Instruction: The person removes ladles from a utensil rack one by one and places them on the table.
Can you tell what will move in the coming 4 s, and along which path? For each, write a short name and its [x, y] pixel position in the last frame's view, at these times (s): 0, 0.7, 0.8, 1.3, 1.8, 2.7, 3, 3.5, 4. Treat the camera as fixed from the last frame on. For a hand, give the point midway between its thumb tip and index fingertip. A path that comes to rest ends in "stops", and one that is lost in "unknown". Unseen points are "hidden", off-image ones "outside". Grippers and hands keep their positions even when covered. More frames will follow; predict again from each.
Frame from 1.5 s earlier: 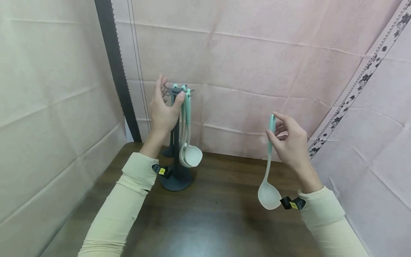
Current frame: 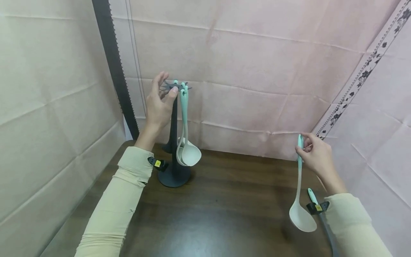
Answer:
white ladle with mint handle: [299, 186] [304, 206] [304, 208] [306, 215] [307, 218] [309, 225] [311, 228] [312, 229] [314, 230]
right hand: [297, 141] [295, 159] [295, 161] [296, 168] [296, 174] [295, 186] [295, 190] [297, 194] [298, 195]

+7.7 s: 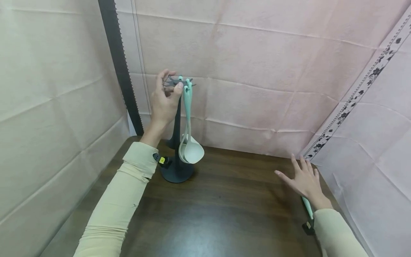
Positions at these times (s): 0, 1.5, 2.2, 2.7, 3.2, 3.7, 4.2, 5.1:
right hand: [284, 162] [252, 149] [229, 139] [216, 135] [208, 125] [199, 115] [190, 104] [183, 96]

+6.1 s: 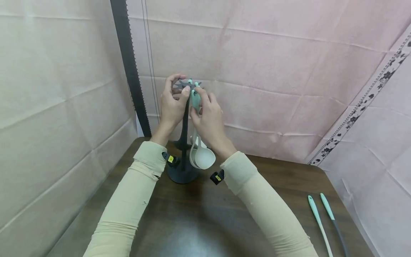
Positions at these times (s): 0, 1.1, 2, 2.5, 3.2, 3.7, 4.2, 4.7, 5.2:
white ladle with mint handle: [199, 137] [201, 136] [200, 135] [203, 138] [211, 139] [216, 137] [228, 135] [238, 135] [243, 136]
right hand: [191, 98] [192, 99] [196, 98] [200, 101] [209, 102] [214, 100] [224, 96] [236, 95] [242, 96]

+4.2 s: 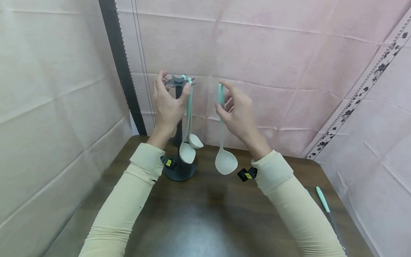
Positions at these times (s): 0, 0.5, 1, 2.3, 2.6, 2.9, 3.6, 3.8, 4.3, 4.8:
white ladle with mint handle: [222, 132] [232, 132] [237, 133] [258, 142] [261, 146] [265, 149] [271, 160] [272, 161] [278, 167] [283, 175]
right hand: [217, 92] [229, 91] [236, 91] [258, 101] [262, 104] [266, 108] [273, 117] [274, 119] [276, 121] [280, 128]

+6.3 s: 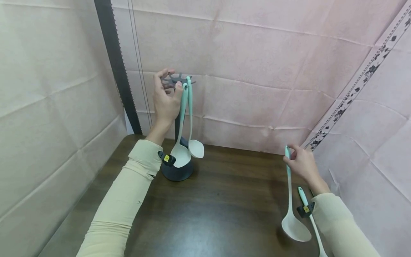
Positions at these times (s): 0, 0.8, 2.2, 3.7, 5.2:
white ladle with mint handle: [290, 196] [292, 206] [296, 219] [293, 223] [293, 225]
right hand: [285, 151] [284, 161] [284, 179] [281, 186] [281, 188]

